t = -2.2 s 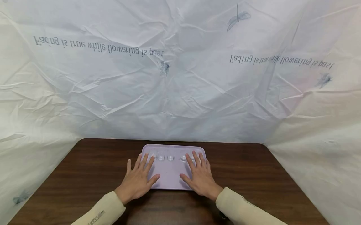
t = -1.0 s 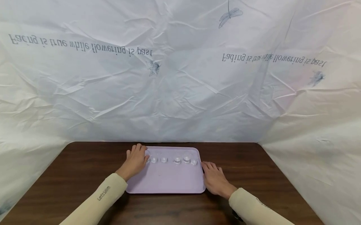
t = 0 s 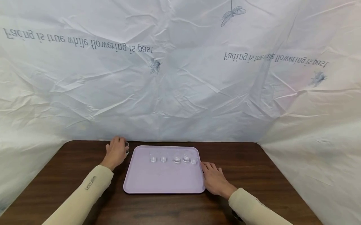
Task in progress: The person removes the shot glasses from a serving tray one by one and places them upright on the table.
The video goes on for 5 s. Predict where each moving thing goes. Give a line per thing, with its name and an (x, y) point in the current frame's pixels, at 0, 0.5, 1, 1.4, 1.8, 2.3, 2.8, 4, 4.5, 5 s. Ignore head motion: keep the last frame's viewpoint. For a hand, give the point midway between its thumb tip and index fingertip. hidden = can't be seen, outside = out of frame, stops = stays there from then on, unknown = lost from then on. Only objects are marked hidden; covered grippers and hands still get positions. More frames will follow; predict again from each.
clear shot glass: (153, 158) (153, 158) (153, 158) (153, 158) (153, 158) (153, 158) (151, 156) (121, 157) stops
left hand: (126, 146) (126, 146) (134, 143) (148, 149) (153, 153) (155, 155) (153, 153) (121, 155) (121, 155) (124, 151)

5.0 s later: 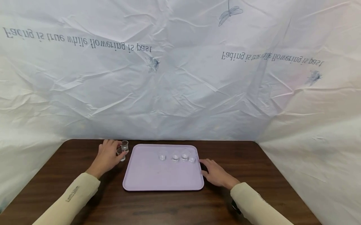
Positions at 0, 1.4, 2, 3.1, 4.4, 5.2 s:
clear shot glass: (162, 156) (162, 156) (161, 155) (124, 158) (119, 165) (120, 161)
left hand: (124, 150) (163, 153) (162, 151) (123, 157) (119, 160) (153, 154)

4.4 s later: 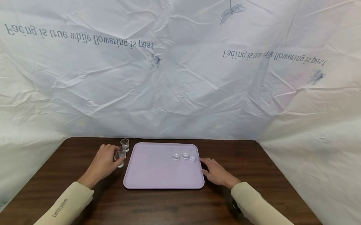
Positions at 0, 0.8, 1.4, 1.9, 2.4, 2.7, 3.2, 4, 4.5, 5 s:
clear shot glass: (176, 155) (176, 155) (176, 155) (177, 154) (170, 153) (157, 151) (138, 150) (117, 162) (118, 165) (120, 169)
left hand: (120, 155) (153, 151) (175, 149) (179, 150) (171, 149) (158, 148) (139, 150) (117, 160) (118, 163) (129, 159)

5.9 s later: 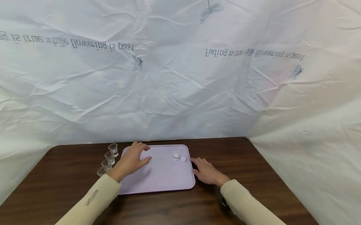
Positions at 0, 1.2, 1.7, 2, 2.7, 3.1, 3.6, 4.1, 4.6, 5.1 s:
clear shot glass: (176, 155) (174, 155) (163, 155) (153, 156) (120, 168) (105, 179) (94, 186) stops
left hand: (150, 155) (174, 153) (164, 154) (154, 154) (121, 168) (107, 178) (97, 184) (108, 174) (139, 161) (160, 157)

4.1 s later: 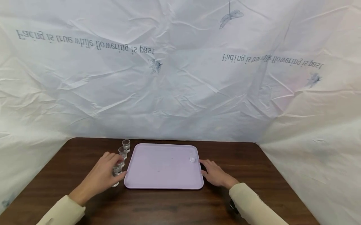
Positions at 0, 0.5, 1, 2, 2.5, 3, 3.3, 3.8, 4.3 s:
clear shot glass: (192, 158) (192, 158) (192, 158) (193, 156) (190, 155) (175, 158) (160, 161) (141, 167) (114, 186)
left hand: (124, 169) (152, 159) (172, 156) (196, 156) (194, 153) (178, 157) (163, 160) (143, 168) (116, 186)

